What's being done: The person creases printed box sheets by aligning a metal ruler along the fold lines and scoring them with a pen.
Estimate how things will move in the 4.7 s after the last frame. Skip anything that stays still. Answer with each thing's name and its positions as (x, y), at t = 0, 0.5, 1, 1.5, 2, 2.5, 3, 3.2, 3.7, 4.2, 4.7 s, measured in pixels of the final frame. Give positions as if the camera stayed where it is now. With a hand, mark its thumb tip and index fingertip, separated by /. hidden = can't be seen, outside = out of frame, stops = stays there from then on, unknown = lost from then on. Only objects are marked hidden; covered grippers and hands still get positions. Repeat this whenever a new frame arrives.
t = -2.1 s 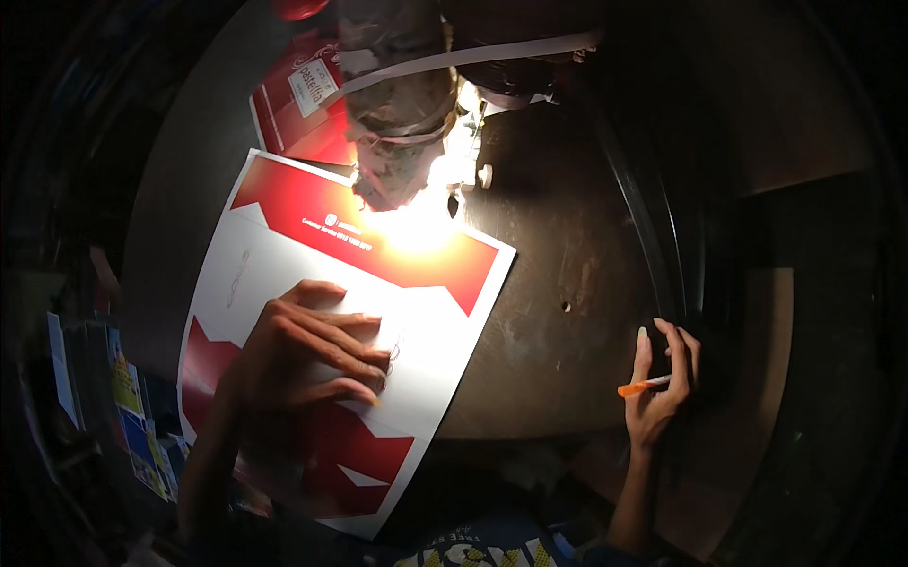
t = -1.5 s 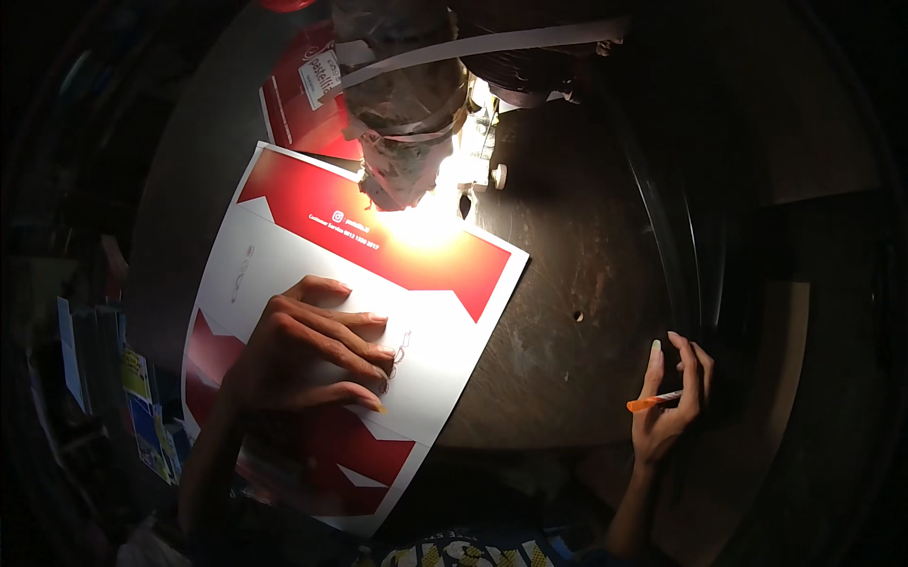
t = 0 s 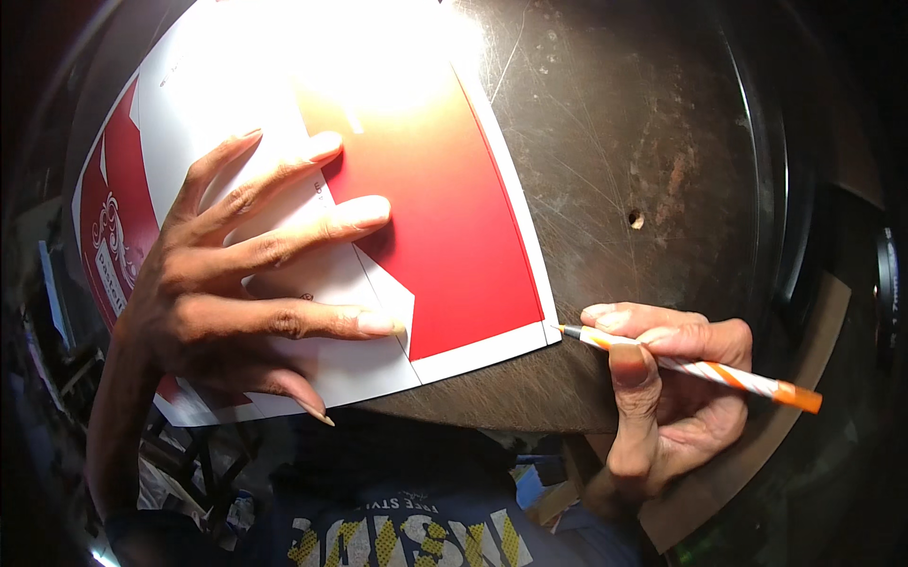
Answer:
red and white printed box sheet: (291, 198) (293, 173) (290, 68) (267, 124) (316, 97) (302, 74) stops
orange and white pen: (691, 367) (704, 369) (775, 382) (813, 360) (743, 498) (552, 460) (559, 467) (570, 468) (564, 477) (636, 455) (618, 471)
dark metal straightedge strip: (752, 149) (752, 149) (775, 210) (791, 217) (628, 231) (295, 280) (256, 292) (317, 267) (254, 297) (256, 314) (285, 330)
left hand: (302, 429)/(342, 325) (308, 421)/(338, 304) (307, 300)/(156, 126) (234, 341)/(89, 318) (264, 304)/(107, 291) (218, 331)/(96, 317) (247, 314)/(124, 279) unknown
right hand: (619, 352)/(663, 332) (662, 375)/(666, 348) (751, 363)/(753, 365) (799, 362)/(813, 342) (702, 466)/(722, 429) (502, 390)/(500, 347) (513, 386)/(512, 343) (527, 386)/(520, 341) (511, 393)/(512, 343) (567, 381)/(616, 328) (554, 399)/(588, 365)

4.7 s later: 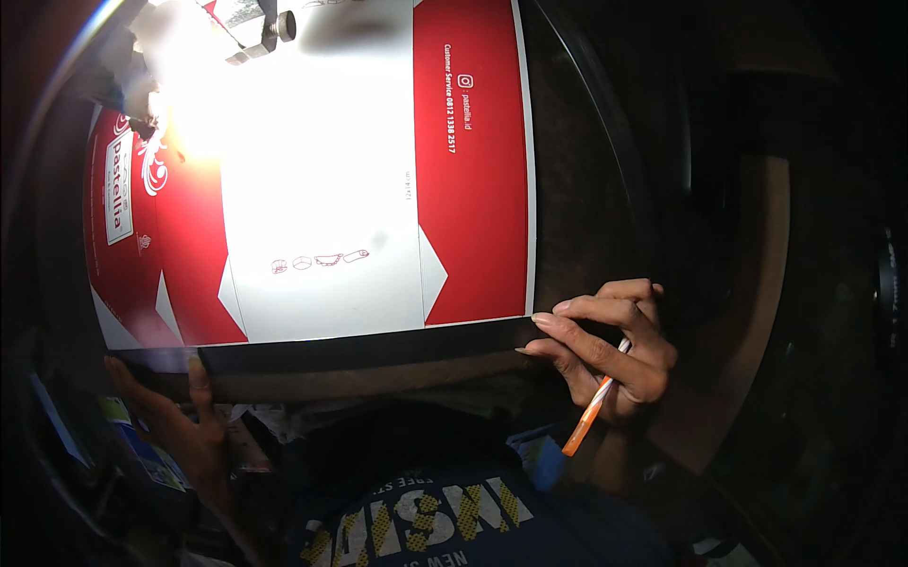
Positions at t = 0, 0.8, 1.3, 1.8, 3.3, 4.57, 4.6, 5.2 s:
orange and white pen: (596, 400) (601, 401) (613, 401) (612, 387) (568, 403) (570, 405) (567, 404) (579, 385)
dark metal straightedge strip: (305, 356) (310, 355) (300, 351) (273, 349) (272, 363) (276, 360) (275, 362) (241, 338)
left hand: (186, 365)/(114, 357) (194, 359)/(114, 357) (242, 356)/(121, 354) (251, 357)/(109, 357) (192, 367)/(103, 367) (197, 373)/(115, 363) (196, 372)/(115, 363) (253, 356)/(113, 360)
right hand: (526, 358)/(542, 322) (530, 352)/(541, 324) (552, 340)/(560, 316) (572, 325)/(571, 300) (503, 354)/(505, 327) (502, 346)/(502, 322) (502, 345)/(501, 322) (516, 319)/(515, 296)

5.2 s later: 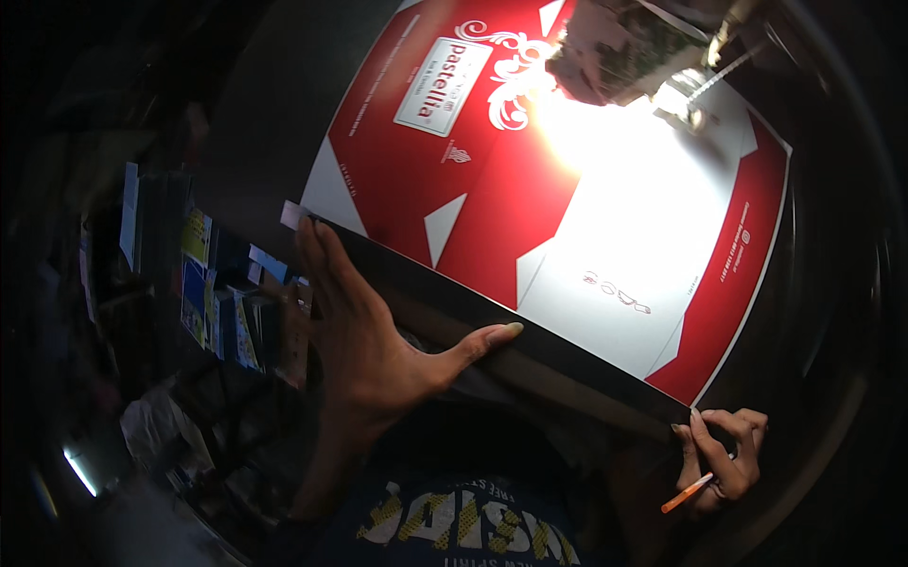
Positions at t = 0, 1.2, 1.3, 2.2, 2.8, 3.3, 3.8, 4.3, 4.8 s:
orange and white pen: (691, 490) (391, 136) (371, 127) (374, 145) (381, 159) (450, 179) (648, 354) (730, 458) (747, 471)
dark metal straightedge strip: (504, 319) (428, 286) (441, 286) (443, 276) (455, 285) (453, 282) (467, 301) (510, 335) (507, 347)
left hand: (489, 335)/(317, 226) (512, 321)/(339, 225) (517, 322)/(354, 227) (515, 321)/(383, 233) (519, 321)/(388, 242) (521, 324)/(379, 226) (484, 331)/(334, 215) (446, 317)/(335, 213) (429, 314)/(318, 221)
right hand: (680, 429)/(694, 416) (349, 194)/(347, 177) (339, 186)/(336, 161) (338, 190)/(333, 172) (340, 198)/(330, 187) (390, 221)/(392, 205) (555, 336)/(561, 328) (663, 417)/(678, 416) (699, 442)/(717, 437)

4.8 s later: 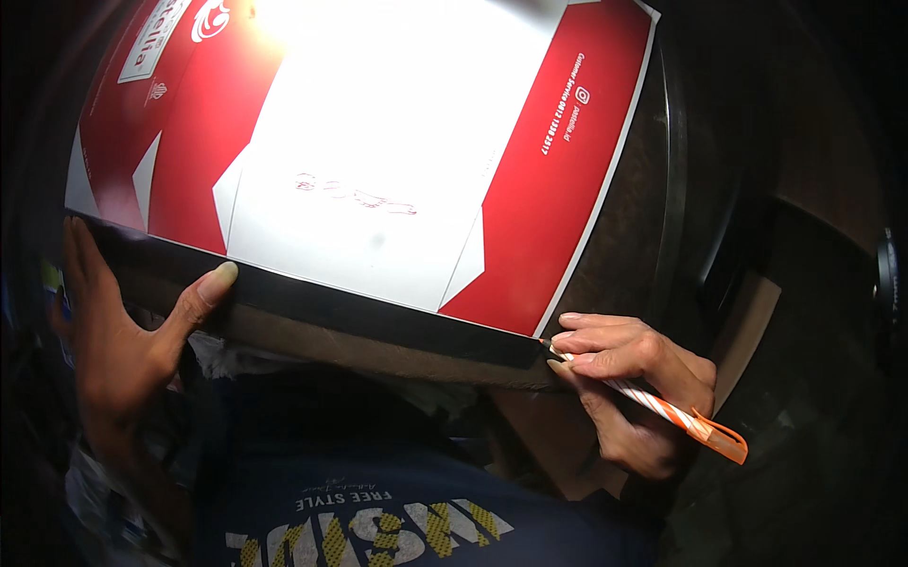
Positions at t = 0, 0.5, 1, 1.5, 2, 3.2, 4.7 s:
red and white printed box sheet: (326, 113) (326, 113) (326, 113) (326, 113) (347, 72) (345, 165) (334, 160)
orange and white pen: (650, 403) (670, 403) (450, 423) (521, 483) (679, 403) (721, 265) (636, 316)
dark metal straightedge strip: (291, 296) (267, 326) (260, 344) (286, 372) (717, 297) hidden hidden
steel ruler: (672, 156) (672, 156) (672, 156) (672, 156) (672, 156) (672, 156) (702, 138)
left hand: (194, 285)/(75, 227) (189, 306)/(72, 231) (252, 345)/(94, 245) (138, 368)/(42, 272) (214, 89)/(168, 10) (215, 229)/(247, 29) (369, 207)/(223, 69)
right hand: (564, 369)/(586, 363) (638, 373)/(614, 341) (483, 439)/(481, 415) (501, 466)/(514, 432) (668, 373)/(681, 368) (729, 254)/(782, 237) (625, 297)/(643, 294)

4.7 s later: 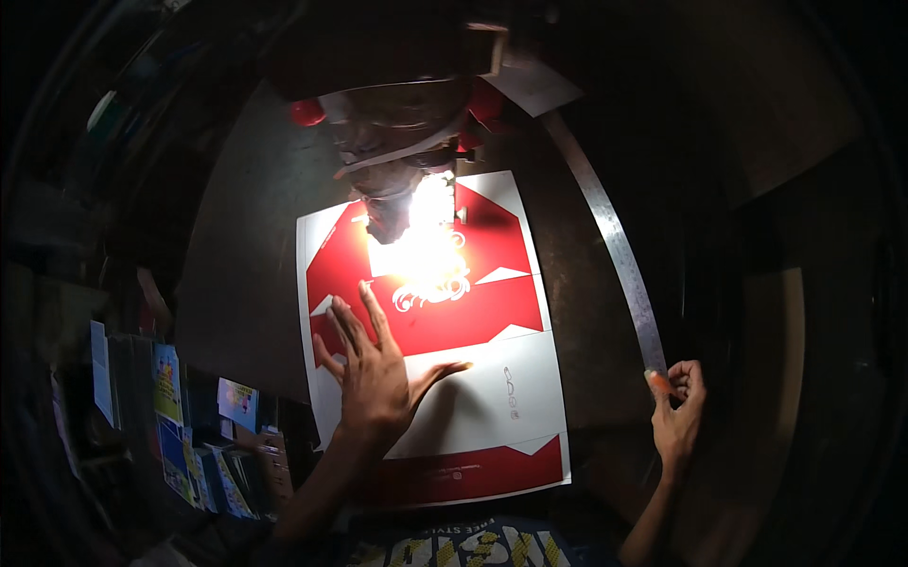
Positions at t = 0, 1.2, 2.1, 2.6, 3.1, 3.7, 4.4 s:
red and white printed box sheet: (430, 340) (421, 370) (413, 360) (413, 360) (413, 360) (436, 364) (478, 356)
orange and white pen: (664, 386) (731, 377) (684, 431) (685, 434) (687, 433) (705, 402) (652, 441)
steel ruler: (620, 248) (557, 380) (503, 364) (484, 356) (483, 355) (522, 337) (405, 359)
left hand: (455, 364)/(354, 291) (408, 354)/(381, 286) (430, 383)/(450, 352) (435, 385)/(447, 355) (436, 385)/(448, 357) (324, 407)/(305, 304) (380, 396)/(392, 369)
right hand: (648, 375)/(666, 367) (698, 367)/(722, 377) (643, 394)/(665, 364) (649, 392)/(668, 368) (652, 395)/(669, 370) (679, 373)/(700, 377) (597, 399)/(633, 370)

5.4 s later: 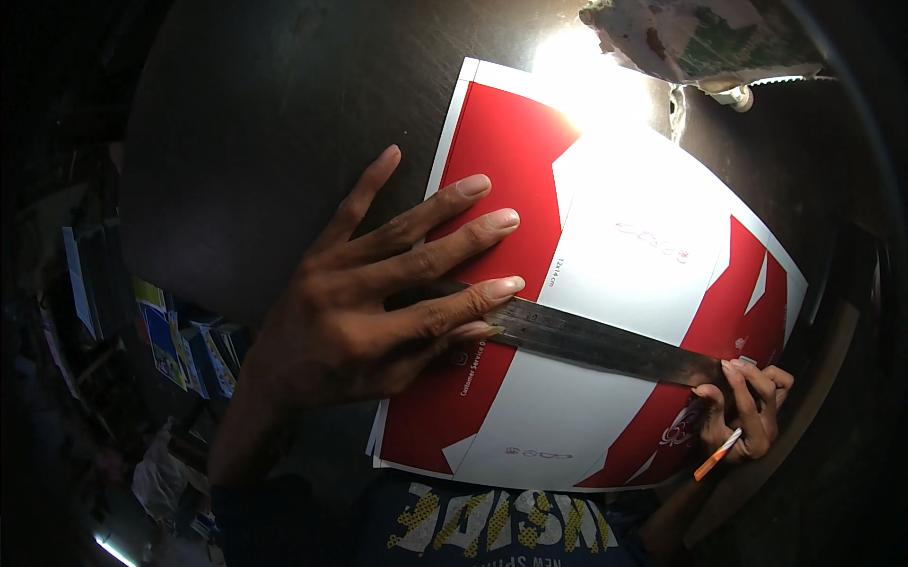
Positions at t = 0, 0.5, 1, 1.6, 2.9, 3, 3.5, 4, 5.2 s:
red and white printed box sheet: (624, 298) (624, 298) (624, 298) (624, 298) (483, 293) (504, 285) stops
orange and white pen: (719, 454) (723, 453) (724, 451) (706, 448) (763, 406) (762, 408) (742, 439) (744, 444) (741, 453)
steel ruler: (589, 342) (592, 341) (592, 341) (602, 348) (651, 331) (658, 336) (674, 354) (678, 357) (668, 361)
left hand: (472, 344)/(506, 300) (479, 338)/(510, 298) (477, 340)/(506, 299) (423, 307)/(439, 280) (464, 379)/(489, 133) (543, 354)/(594, 258) (565, 329)/(615, 305) (591, 339)/(630, 306) (591, 347)/(629, 311)
right hand: (695, 389)/(726, 365) (700, 388)/(725, 368) (699, 390)/(726, 367) (675, 386)/(710, 364) (740, 367)/(766, 370) (740, 367)/(767, 372) (717, 386)/(744, 367) (718, 393)/(747, 373) (722, 400)/(748, 383)

